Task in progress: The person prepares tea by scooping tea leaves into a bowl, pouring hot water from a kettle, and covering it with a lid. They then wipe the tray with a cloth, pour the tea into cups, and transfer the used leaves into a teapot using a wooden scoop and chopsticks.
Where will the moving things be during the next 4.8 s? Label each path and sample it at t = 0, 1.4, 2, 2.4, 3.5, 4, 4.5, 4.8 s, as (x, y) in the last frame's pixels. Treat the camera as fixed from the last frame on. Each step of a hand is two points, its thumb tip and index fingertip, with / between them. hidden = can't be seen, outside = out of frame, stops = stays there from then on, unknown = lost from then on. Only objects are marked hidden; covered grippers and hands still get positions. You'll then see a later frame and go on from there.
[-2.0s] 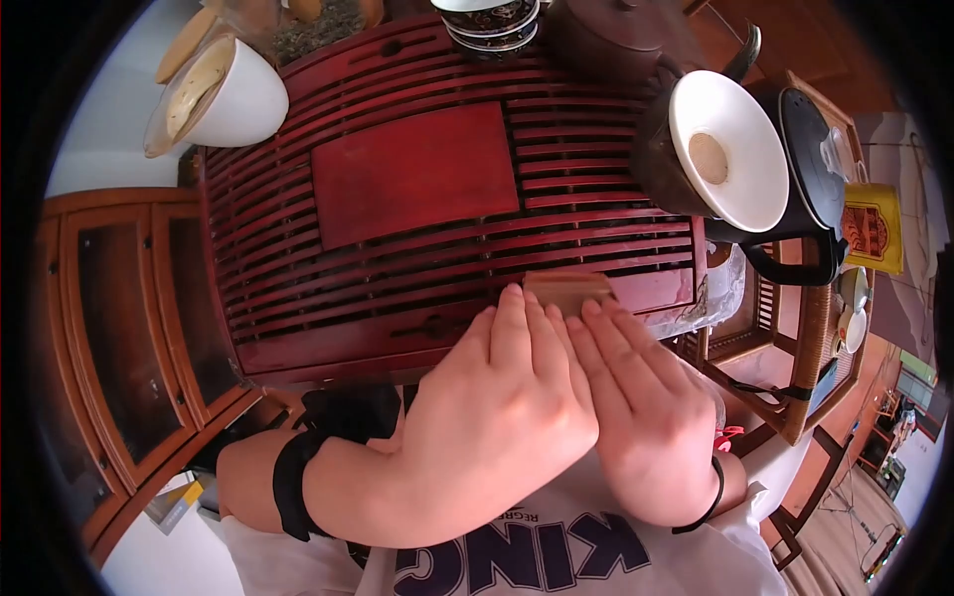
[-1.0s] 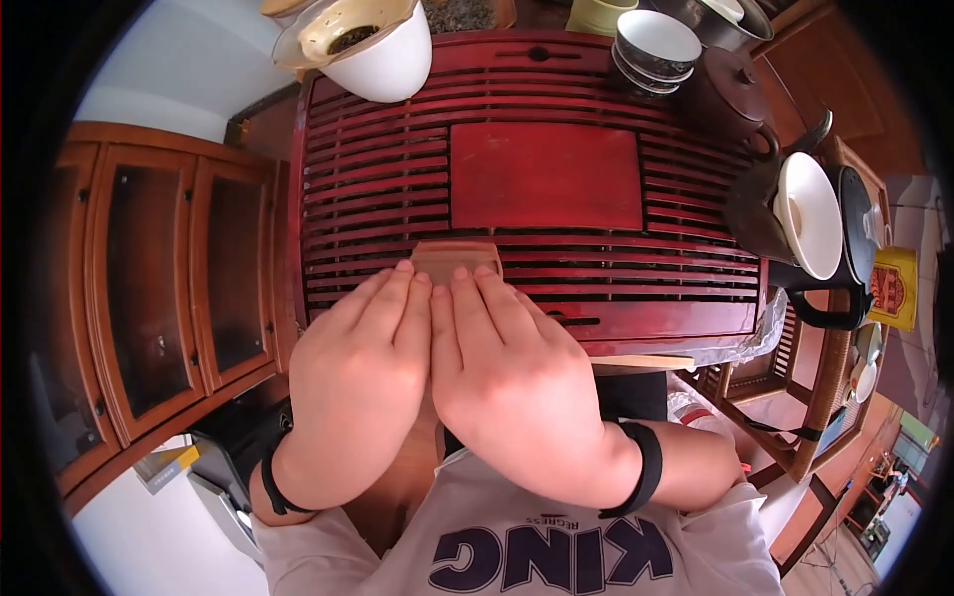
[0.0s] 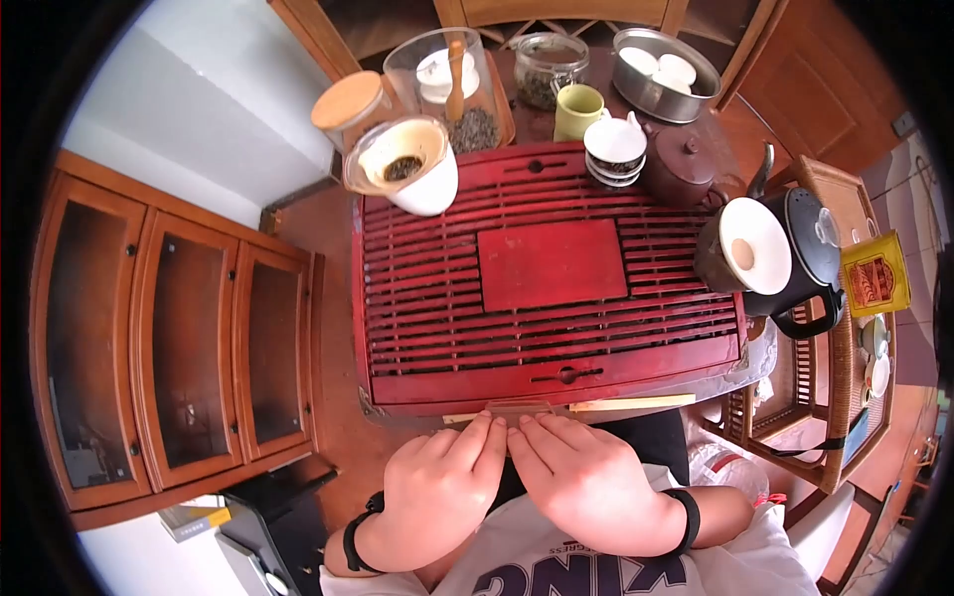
folded brown tea cloth: (517, 411) (543, 429) (544, 429) (547, 430) hidden (448, 154) (450, 158) (441, 187)
white pitcher with glass strainer and tea leaves: (408, 165) (408, 165) (410, 165) (519, 127) (538, 141) stops
left hand: (481, 459)/(496, 423) (444, 212)/(323, 112) (436, 192)/(366, 117) (538, 172)/(482, 78) (422, 297)/(448, 215) (413, 183)/(433, 157) (424, 181)/(435, 170) (419, 217)/(423, 206)
right hand: (537, 474)/(523, 428) (577, 444)/(573, 431) (579, 446)/(574, 433) (582, 448)/(575, 436) (474, 276)/(468, 265) (445, 198)/(443, 170) (445, 198)/(451, 167) (441, 226)/(445, 200)

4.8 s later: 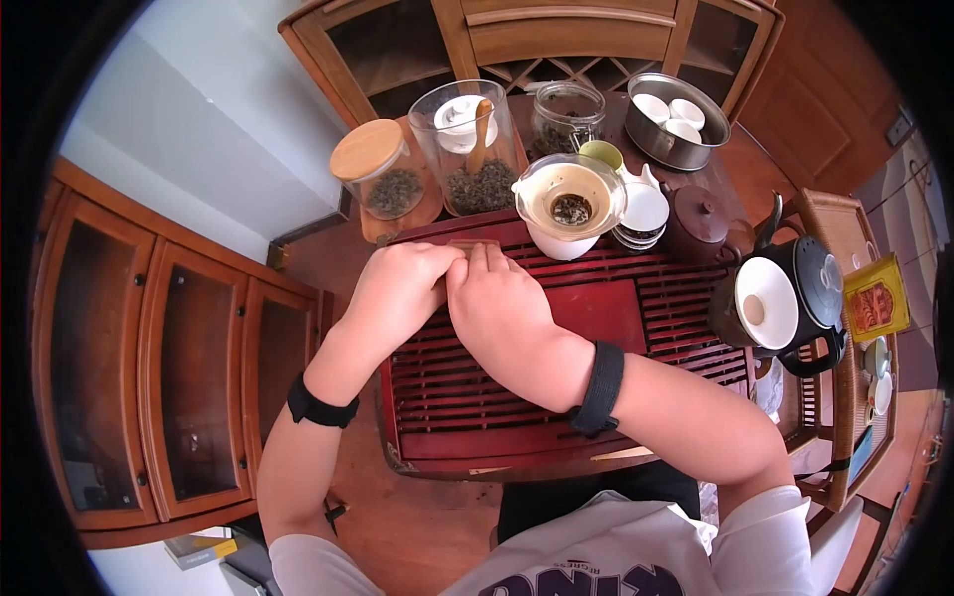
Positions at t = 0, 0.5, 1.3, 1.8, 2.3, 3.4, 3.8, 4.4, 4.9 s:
folded brown tea cloth: (471, 249) (484, 219) (447, 238) (495, 231) (444, 247) (489, 221) (418, 241) (391, 258) (451, 237)
left hand: (450, 278)/(454, 267) (457, 243)/(474, 209) (420, 235)/(425, 224) (475, 225)/(477, 208) (423, 235)/(421, 222) (476, 215)/(477, 203) (404, 234)/(398, 225) (374, 249)/(373, 246) (440, 225)/(438, 225)
right hand: (471, 287)/(475, 261) (482, 252)/(488, 229) (443, 279)/(441, 260) (486, 270)/(488, 260) (433, 291)/(433, 257) (473, 265)/(472, 261) (408, 276)/(409, 243) (377, 299)/(376, 279) (451, 279)/(445, 278)

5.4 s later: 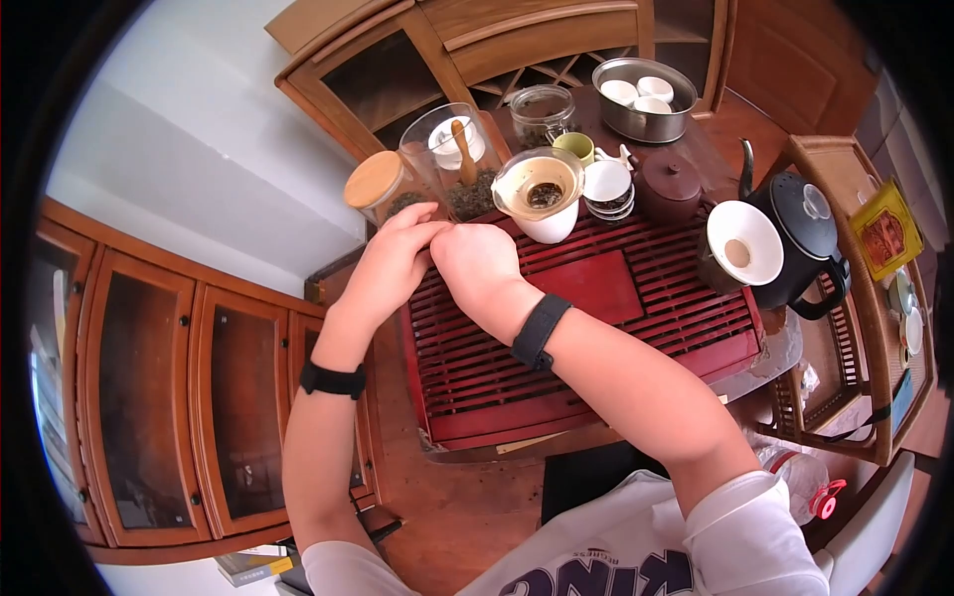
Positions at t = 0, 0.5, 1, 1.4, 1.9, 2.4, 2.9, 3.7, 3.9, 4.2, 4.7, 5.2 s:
folded brown tea cloth: (433, 244) (414, 247) (442, 223) (480, 222) (404, 262) (452, 251) (507, 241) (462, 266) (427, 278) (396, 289) (435, 279) (539, 268)
left hand: (431, 244)/(451, 225) (390, 258)/(399, 251) (422, 235)/(432, 228) (455, 235)/(465, 223) (384, 273)/(391, 264) (400, 269)/(408, 262) (482, 255)/(492, 242) (434, 280)/(441, 269) (403, 292)/(408, 282) (376, 303)/(381, 292) (425, 285)/(431, 281) (526, 264)/(531, 263)
right hand: (457, 261)/(452, 262) (409, 281)/(406, 283) (438, 262)/(437, 267) (470, 257)/(470, 257) (396, 301)/(393, 304) (419, 302)/(414, 300) (500, 289)/(494, 292) (453, 307)/(452, 301) (416, 320)/(413, 318) (394, 333)/(389, 332) (448, 315)/(443, 315) (559, 293)/(557, 297)

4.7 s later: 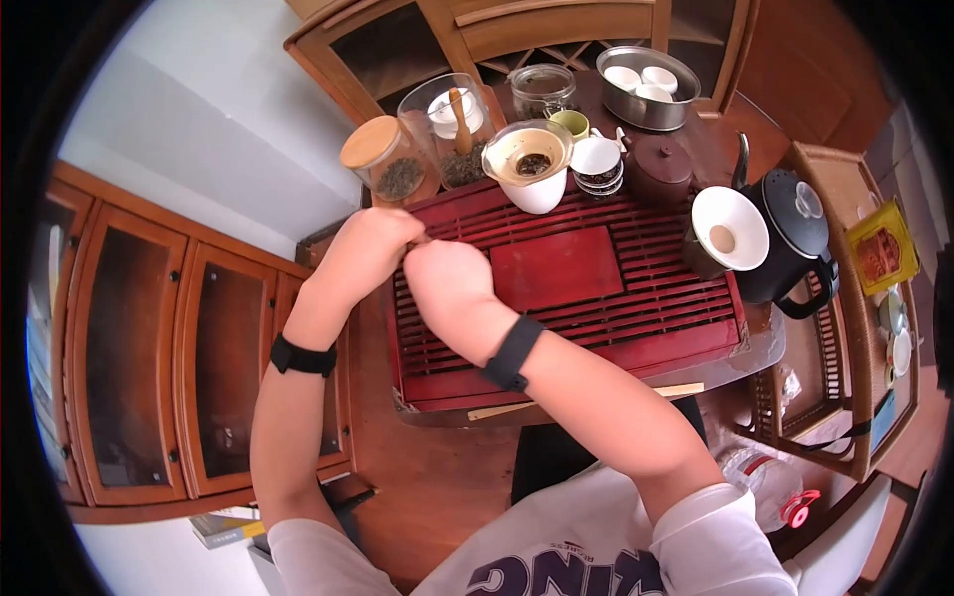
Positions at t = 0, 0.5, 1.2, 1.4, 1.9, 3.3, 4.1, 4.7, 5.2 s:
folded brown tea cloth: (420, 240) (523, 236) (470, 261) (446, 262) (398, 277) (456, 289) (550, 293) (571, 263) (483, 274)
left hand: (409, 245)/(415, 241) (510, 230)/(515, 230) (442, 273)/(447, 262) (420, 275)/(424, 264) (372, 286)/(377, 279) (440, 266)/(445, 265) (544, 269)/(543, 265) (551, 265)/(545, 265) (467, 289)/(473, 280)
right hand: (430, 276)/(425, 277) (541, 262)/(538, 266) (458, 306)/(451, 310) (437, 310)/(430, 312) (390, 323)/(383, 322) (462, 304)/(476, 307) (555, 300)/(567, 318) (546, 291)/(566, 295) (474, 312)/(479, 316)

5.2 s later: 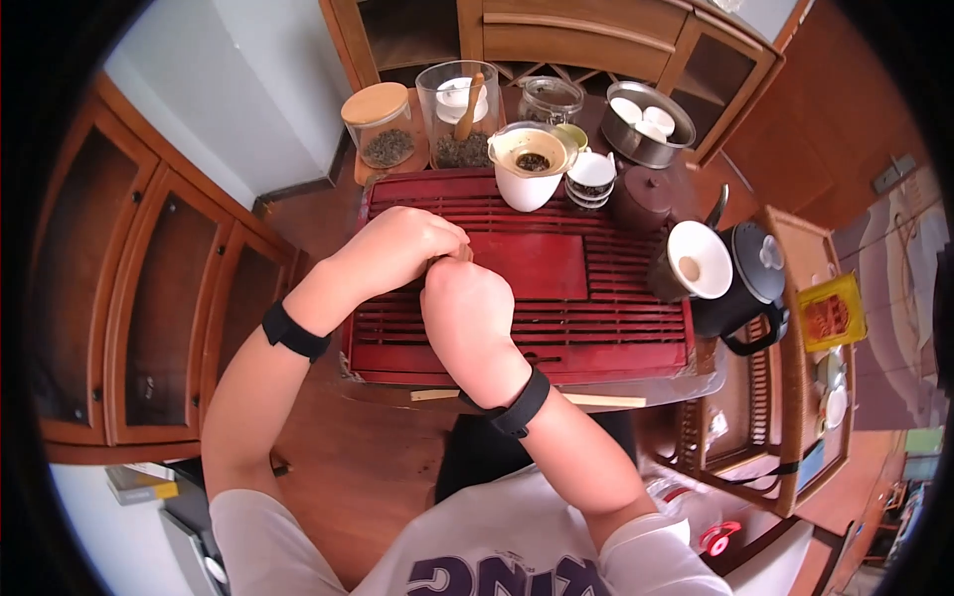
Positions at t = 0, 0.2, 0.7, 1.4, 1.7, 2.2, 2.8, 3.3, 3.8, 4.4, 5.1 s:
folded brown tea cloth: (461, 253) (441, 256) (380, 256) (384, 269) (439, 287) (535, 297) (558, 313) (452, 308) (386, 309) (347, 309) (554, 362)
left hand: (442, 265)/(449, 257) (417, 265)/(430, 254) (358, 259)/(369, 250) (374, 262)/(386, 261) (430, 270)/(441, 271) (524, 276)/(530, 282) (546, 303)/(561, 302) (425, 316)/(443, 303) (356, 317)/(373, 306) (347, 309)/(350, 306) (536, 347)/(555, 331)
right hand: (443, 289)/(447, 294) (422, 295)/(418, 298) (356, 297)/(350, 294) (384, 302)/(392, 306) (441, 307)/(456, 318) (534, 317)/(545, 327) (549, 331)/(555, 342) (430, 343)/(428, 345) (364, 348)/(358, 350) (348, 338)/(352, 341) (538, 361)/(548, 368)

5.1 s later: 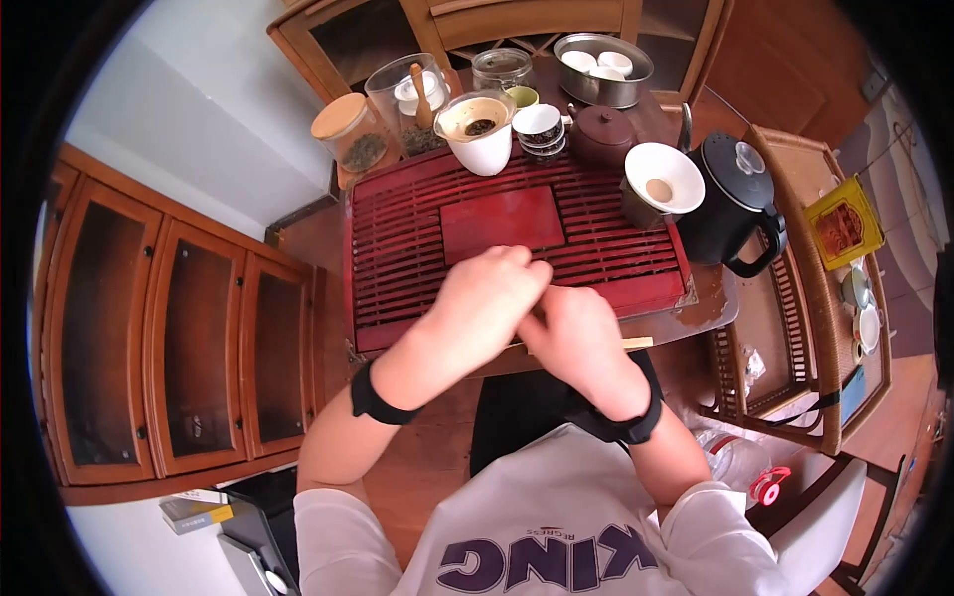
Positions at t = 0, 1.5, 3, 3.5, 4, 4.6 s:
folded brown tea cloth: (537, 310) (426, 320) (706, 305) (681, 293) stops
dark pitcher with white funnel strainer: (660, 185) (660, 185) (660, 185) (660, 182) (493, 222) (371, 157)
left hand: (515, 298)/(532, 279) (422, 355)/(414, 292) (672, 255)/(601, 123) (672, 228)/(632, 117) (535, 276)/(455, 139) (399, 175)/(332, 130)
right hand: (520, 311)/(535, 317) (421, 359)/(427, 360) (699, 323)/(694, 304) (679, 310)/(672, 298) stops

